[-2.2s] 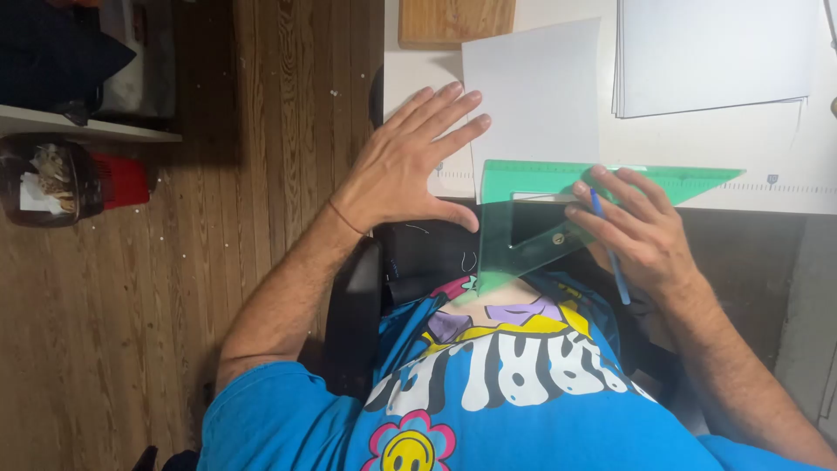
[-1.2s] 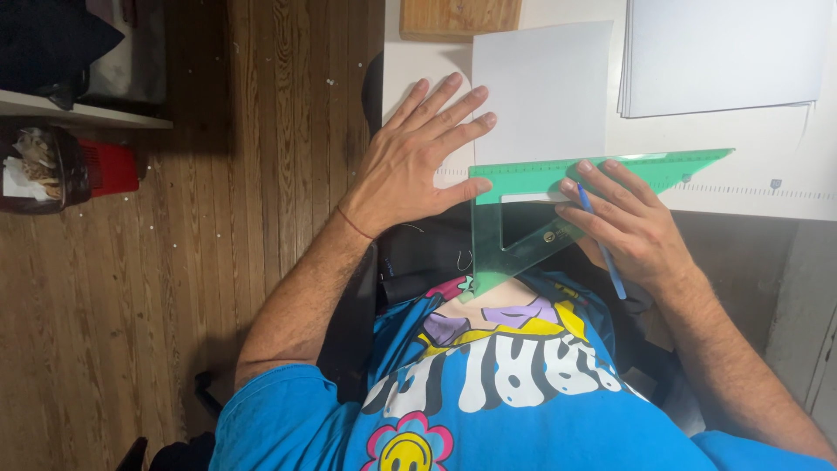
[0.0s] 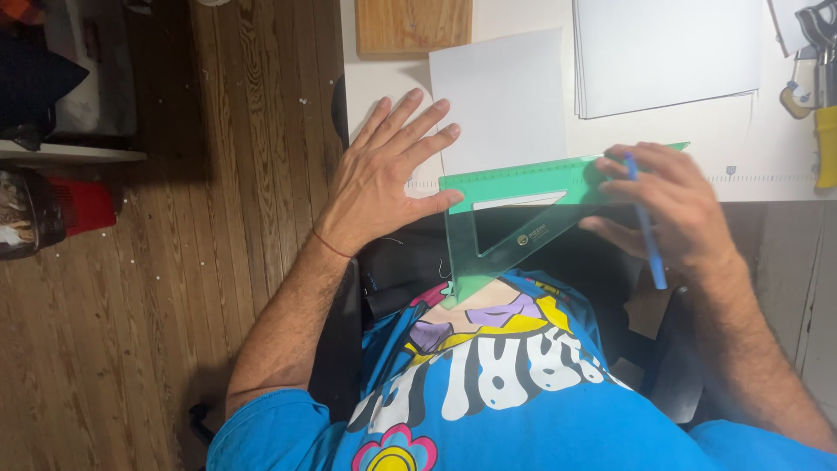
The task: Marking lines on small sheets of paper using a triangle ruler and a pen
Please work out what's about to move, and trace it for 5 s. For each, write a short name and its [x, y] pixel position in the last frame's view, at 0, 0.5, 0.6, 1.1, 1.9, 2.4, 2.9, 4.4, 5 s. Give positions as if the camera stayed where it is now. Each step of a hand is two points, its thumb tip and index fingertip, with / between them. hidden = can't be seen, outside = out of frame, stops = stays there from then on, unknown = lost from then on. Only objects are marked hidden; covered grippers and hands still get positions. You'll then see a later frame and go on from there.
blue pen: [645, 220] [635, 213] [636, 213] [636, 213] [640, 213] [703, 197] [625, 121] [560, 131] [617, 125]
right hand: [583, 222]/[604, 194] [576, 226]/[598, 184] [578, 221]/[600, 186] [579, 215]/[605, 187] [585, 216]/[605, 179] [711, 179]/[656, 142] [564, 146]/[555, 138] [512, 158]/[502, 155] [561, 117]/[550, 121]

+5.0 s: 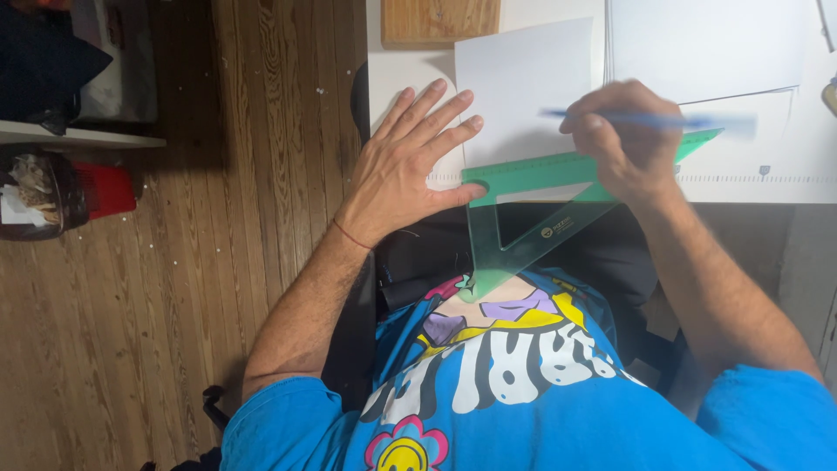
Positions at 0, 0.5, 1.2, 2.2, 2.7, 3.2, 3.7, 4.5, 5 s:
green triangle ruler: [548, 196] [569, 214] [685, 211] outside [745, 256] [637, 176] [624, 163] [622, 153] [624, 149]
blue pen: [646, 119] [627, 237] [770, 240] outside outside [692, 197] [680, 177] [691, 159] [694, 149]
small white paper sheet: [526, 113] [526, 113] outside [449, 40] stops
small white paper sheet: [708, 39] [708, 39] [708, 39] [740, 116] [580, 152] [616, 119] [612, 118] [612, 106] [612, 106]
left hand: [485, 190]/[480, 121] [485, 201]/[481, 120] outside [598, 156]/[615, 141] [542, 219]/[534, 193] [516, 144]/[524, 106] [515, 198]/[523, 134] [554, 184]/[523, 132] [555, 181]/[522, 129]
right hand: [588, 109]/[576, 113] [600, 220]/[590, 207] [699, 211]/[736, 194] outside [811, 274]/[802, 257] [671, 166]/[657, 171] [668, 175]/[647, 157] [663, 162]/[660, 144] [661, 147]/[664, 133]

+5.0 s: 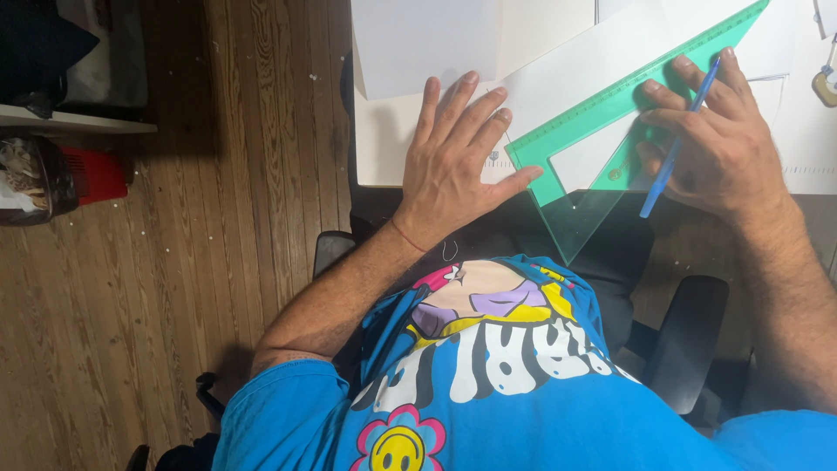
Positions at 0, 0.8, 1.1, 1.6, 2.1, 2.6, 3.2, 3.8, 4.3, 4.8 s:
green triangle ruler: [609, 137] [617, 141] [616, 141] [617, 148] [633, 202] [573, 191] [564, 183] stops
blue pen: [680, 137] [644, 64] [637, 70] [652, 197] [657, 260] [576, 247] [569, 241] [566, 243] [565, 244] [573, 244]
small white paper sheet: [596, 92] [596, 92] [596, 92] [600, 97] [535, 94] [544, 95] stops
left hand: [540, 169]/[507, 115] [547, 172]/[510, 118] [546, 173]/[509, 115] [542, 198]/[506, 131] [516, 232]/[502, 177] [502, 185]/[503, 88] [504, 172]/[503, 82] [502, 172]/[499, 87] stops
right hand: [648, 136]/[650, 121] [580, 84]/[576, 94] [569, 91]/[573, 96] [603, 247]/[600, 169] [638, 225]/[619, 227] [568, 237]/[543, 224] [555, 235]/[537, 222] [554, 232]/[534, 220] [557, 230]/[534, 220] [554, 232]/[542, 220]

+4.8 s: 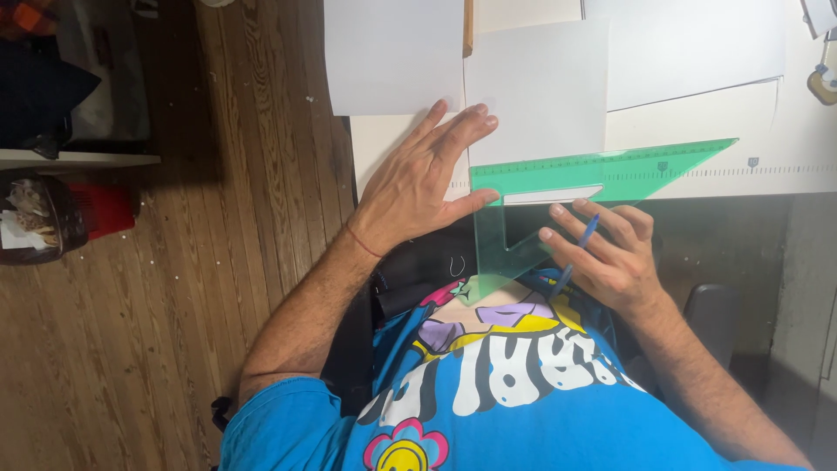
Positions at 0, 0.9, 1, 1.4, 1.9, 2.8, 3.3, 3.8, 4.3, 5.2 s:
blue pen: [574, 256] [571, 255] [570, 256] [570, 257] [614, 224] [693, 135] [660, 131] [711, 104] [586, 139] [589, 138]
right hand: [555, 245]/[542, 234] [553, 245]/[537, 238] [553, 242]/[537, 237] [549, 244]/[536, 237] [563, 226]/[583, 192] [629, 125]/[621, 112] [599, 147]/[587, 145] [645, 115]/[621, 116] [546, 156]/[531, 154] [545, 154]/[531, 156]

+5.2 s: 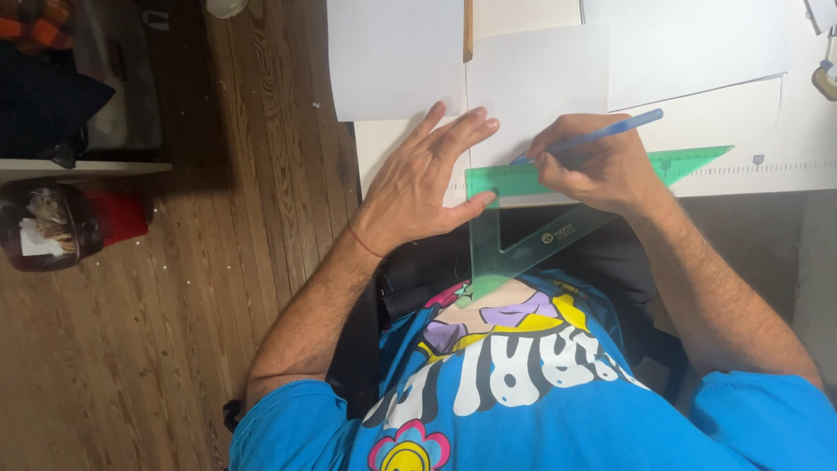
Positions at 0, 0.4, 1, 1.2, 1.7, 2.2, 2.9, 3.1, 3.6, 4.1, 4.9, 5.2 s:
green triangle ruler: [552, 203] [550, 206] [817, 205] [751, 214] outside outside [672, 218] [601, 207] [552, 210] [546, 211] [548, 207] [551, 204]
blue pen: [587, 137] [623, 232] outside [824, 271] outside outside [770, 270] [691, 246] [621, 252] [622, 251] [636, 248] [640, 244]
small white paper sheet: [539, 114] [536, 116] [349, 12] outside [426, 54] stops
small white paper sheet: [692, 39] [692, 39] [692, 39] [692, 39] [692, 39] [746, 67] [573, 160] [568, 184] [563, 172] stops
left hand: [496, 197]/[488, 118] [498, 217]/[492, 128] [295, 58]/[285, 36] [341, 79]/[376, 49] [615, 127]/[653, 55] [652, 138]/[687, 122] [520, 249]/[517, 209] [469, 244]/[467, 211] [460, 251]/[460, 185] [498, 254]/[482, 187] [506, 268]/[515, 197] [510, 269]/[520, 196]
right hand: [544, 154]/[530, 156] [581, 276]/[580, 206] [827, 234]/outside [788, 234]/[806, 218] outside outside [743, 232]/[730, 228] [660, 217]/[648, 216] [589, 223]/[582, 227] [598, 224]/[596, 236] [602, 219]/[620, 241] [602, 225]/[621, 237]

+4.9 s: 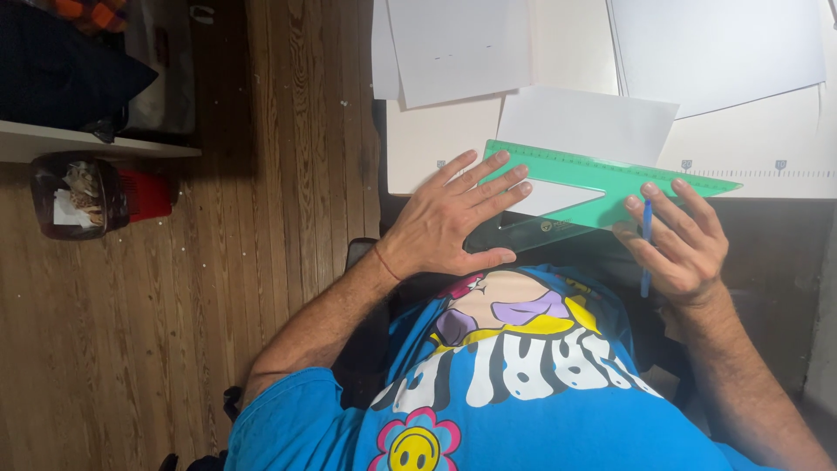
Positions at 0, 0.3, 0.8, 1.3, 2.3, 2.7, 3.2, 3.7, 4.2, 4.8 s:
blue pen: [646, 245] [650, 242] [656, 240] [659, 238] [639, 158] [635, 159] [638, 158] [629, 111] [624, 99] [619, 103]
right hand: [615, 215]/[631, 237] [614, 221]/[631, 234] [617, 224]/[627, 228] [616, 222]/[632, 227] [602, 208]/[592, 139] [600, 211]/[594, 145] [602, 212]/[596, 145] [586, 113]/[569, 105] [561, 122]/[571, 120] [560, 126]/[569, 125]

